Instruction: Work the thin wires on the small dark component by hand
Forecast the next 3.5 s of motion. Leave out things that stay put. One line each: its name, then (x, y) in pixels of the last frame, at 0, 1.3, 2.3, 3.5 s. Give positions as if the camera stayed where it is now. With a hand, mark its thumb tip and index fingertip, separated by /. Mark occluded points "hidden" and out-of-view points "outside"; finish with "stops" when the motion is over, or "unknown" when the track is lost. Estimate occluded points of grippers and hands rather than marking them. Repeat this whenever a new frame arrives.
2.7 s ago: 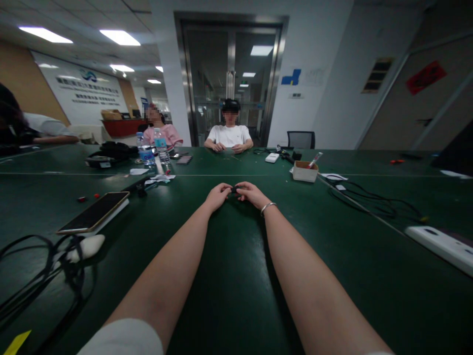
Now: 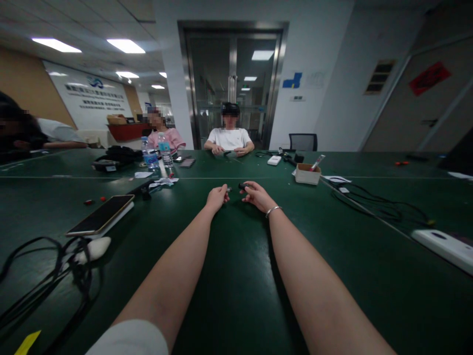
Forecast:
small dark component: (242, 185) (237, 192) stops
left hand: (227, 184)/(228, 196) (235, 191)/(233, 190) (233, 189)/(233, 189) (231, 188)/(234, 191)

